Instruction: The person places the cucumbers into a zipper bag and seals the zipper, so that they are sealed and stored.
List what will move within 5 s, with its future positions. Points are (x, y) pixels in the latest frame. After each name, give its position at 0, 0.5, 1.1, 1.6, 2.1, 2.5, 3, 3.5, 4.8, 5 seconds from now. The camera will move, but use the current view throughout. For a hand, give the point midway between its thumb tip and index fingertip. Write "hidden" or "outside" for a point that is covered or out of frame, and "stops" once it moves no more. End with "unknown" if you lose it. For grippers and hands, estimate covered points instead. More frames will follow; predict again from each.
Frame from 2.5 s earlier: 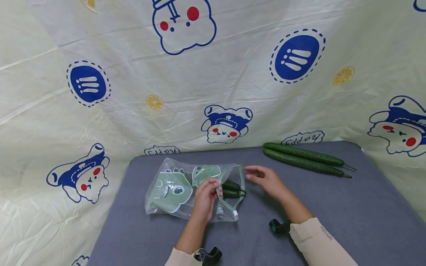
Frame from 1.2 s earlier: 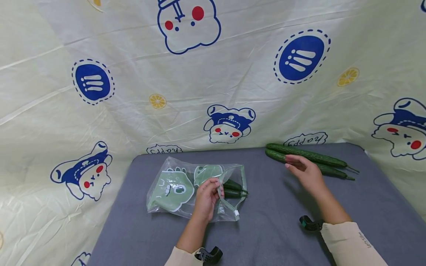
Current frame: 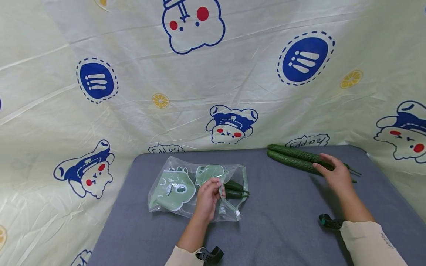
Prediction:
long green cucumber: (307, 166) (306, 165) (304, 166) (304, 168) (306, 172) (306, 178) (299, 189) (286, 192) (250, 189) (244, 188)
right hand: (323, 157) (326, 162) (323, 169) (325, 174) (329, 179) (329, 184) (321, 192) (308, 192) (276, 186) (270, 185)

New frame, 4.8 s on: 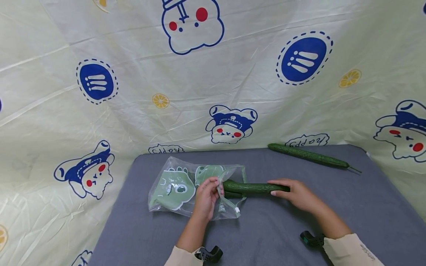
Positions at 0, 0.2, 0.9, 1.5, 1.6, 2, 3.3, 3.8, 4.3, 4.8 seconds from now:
long green cucumber: (250, 188) (244, 187) (233, 186) (236, 187) (236, 187) (233, 187) (229, 186) stops
right hand: (276, 185) (270, 185) (253, 184) (257, 186) (258, 186) (254, 186) (252, 187) (249, 187) (238, 185) (239, 185)

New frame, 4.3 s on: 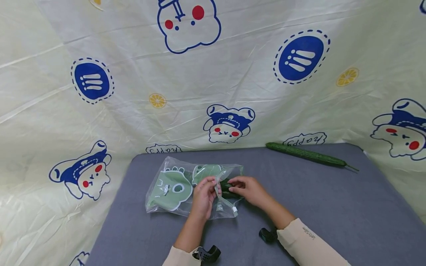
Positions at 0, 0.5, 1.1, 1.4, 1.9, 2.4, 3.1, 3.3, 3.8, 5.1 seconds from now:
right hand: (236, 185) (237, 184) (252, 174) (261, 168) (276, 160) (294, 154) (316, 149) (321, 148) (323, 153) (325, 155)

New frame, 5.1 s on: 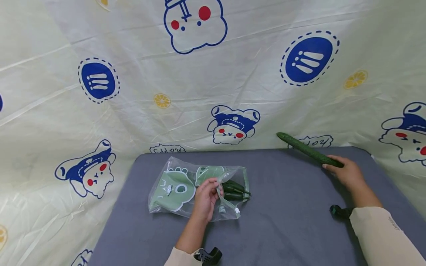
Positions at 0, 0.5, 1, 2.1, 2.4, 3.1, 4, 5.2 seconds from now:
long green cucumber with thin stem: (312, 152) (309, 155) (304, 163) (286, 184) (279, 186) (265, 185) (248, 182) (241, 181)
right hand: (331, 158) (327, 161) (324, 169) (309, 185) (303, 186) (291, 186) (274, 182) (267, 182)

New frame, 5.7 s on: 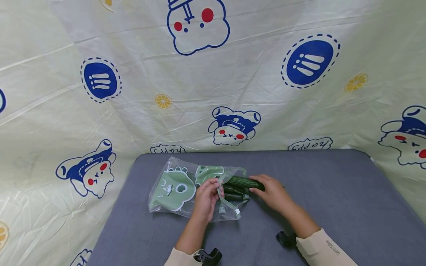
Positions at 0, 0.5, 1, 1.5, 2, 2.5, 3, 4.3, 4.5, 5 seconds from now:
left hand: (227, 182) (226, 182) (226, 181) (227, 182) (227, 182) (226, 182) (227, 182) (228, 182) (228, 181) (230, 172)
right hand: (256, 182) (256, 183) (260, 184) (255, 180) (247, 180) (245, 180) (246, 180) (246, 178) (250, 180) (255, 175)

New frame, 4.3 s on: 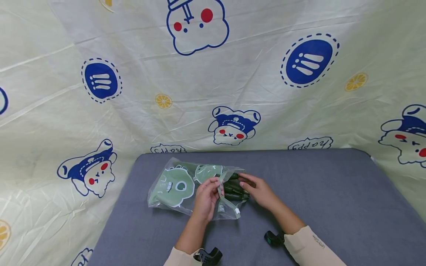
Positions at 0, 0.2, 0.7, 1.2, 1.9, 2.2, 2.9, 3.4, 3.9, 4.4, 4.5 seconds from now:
clear zipper bag with green print: (196, 189) (197, 190) (196, 186) (201, 188) (213, 181) (224, 169) (248, 170) (250, 167) (256, 161) (258, 157) (258, 156)
left hand: (228, 181) (228, 180) (229, 171) (232, 165) (227, 145) (223, 133) (230, 134) (226, 141) (219, 149) (213, 139) (214, 136)
right hand: (246, 177) (250, 179) (255, 174) (249, 184) (254, 169) (260, 152) (281, 127) (289, 125) (301, 120) (311, 112) (312, 111)

